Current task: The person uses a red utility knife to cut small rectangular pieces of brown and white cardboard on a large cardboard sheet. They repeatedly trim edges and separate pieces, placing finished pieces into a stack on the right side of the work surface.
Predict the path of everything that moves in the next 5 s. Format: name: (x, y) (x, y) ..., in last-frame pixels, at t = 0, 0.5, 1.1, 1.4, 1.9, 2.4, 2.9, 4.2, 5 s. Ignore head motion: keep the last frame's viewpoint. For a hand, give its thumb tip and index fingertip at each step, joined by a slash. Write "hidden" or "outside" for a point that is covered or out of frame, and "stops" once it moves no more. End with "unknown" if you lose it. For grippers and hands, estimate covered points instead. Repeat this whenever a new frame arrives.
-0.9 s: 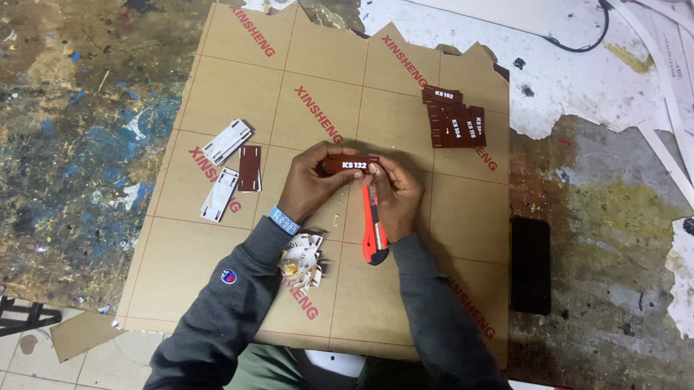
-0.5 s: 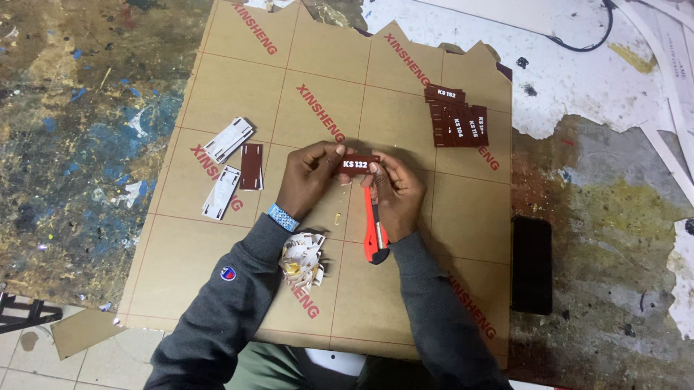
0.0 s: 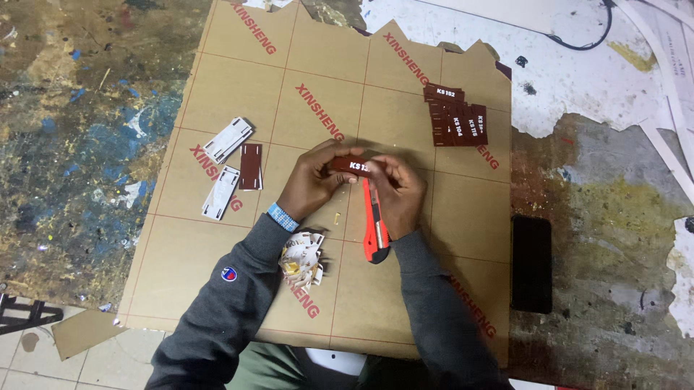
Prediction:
left hand: (363, 179)/(363, 150) (364, 180)/(365, 154) (362, 177)/(362, 151) (362, 177)/(360, 152) (364, 175)/(361, 151) (363, 176)/(361, 151) (363, 176)/(358, 153) (358, 174)/(356, 143) (343, 155)/(353, 141)
right hand: (368, 164)/(371, 156) (391, 158)/(375, 157) (372, 166)/(371, 152) (371, 168)/(373, 153) (388, 172)/(374, 155) (385, 160)/(381, 151) (380, 163)/(377, 152) (369, 170)/(373, 142) (370, 169)/(373, 145)

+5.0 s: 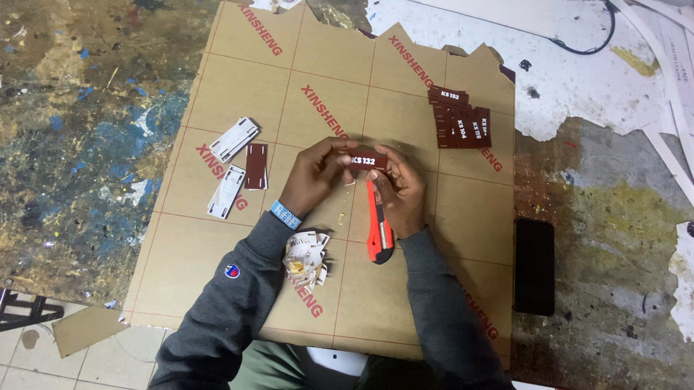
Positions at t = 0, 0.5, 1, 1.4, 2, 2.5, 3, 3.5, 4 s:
brown tag marked KS 132: (361, 160) (364, 160) (364, 160) (360, 160) (361, 160) (372, 167) (371, 168) (360, 163) (397, 118)
left hand: (348, 156)/(358, 142) (358, 169)/(360, 145) (361, 168)/(360, 147) (352, 163)/(359, 147) (352, 165)/(360, 146) (365, 180)/(370, 159) (367, 178)/(375, 154) (359, 179)/(359, 153) (292, 172)/(289, 153)
right hand: (374, 170)/(378, 146) (379, 168)/(382, 144) (378, 167)/(381, 143) (373, 172)/(377, 148) (374, 173)/(379, 149) (374, 172)/(385, 154) (375, 168)/(384, 155) (368, 172)/(374, 139) (391, 138)/(409, 119)

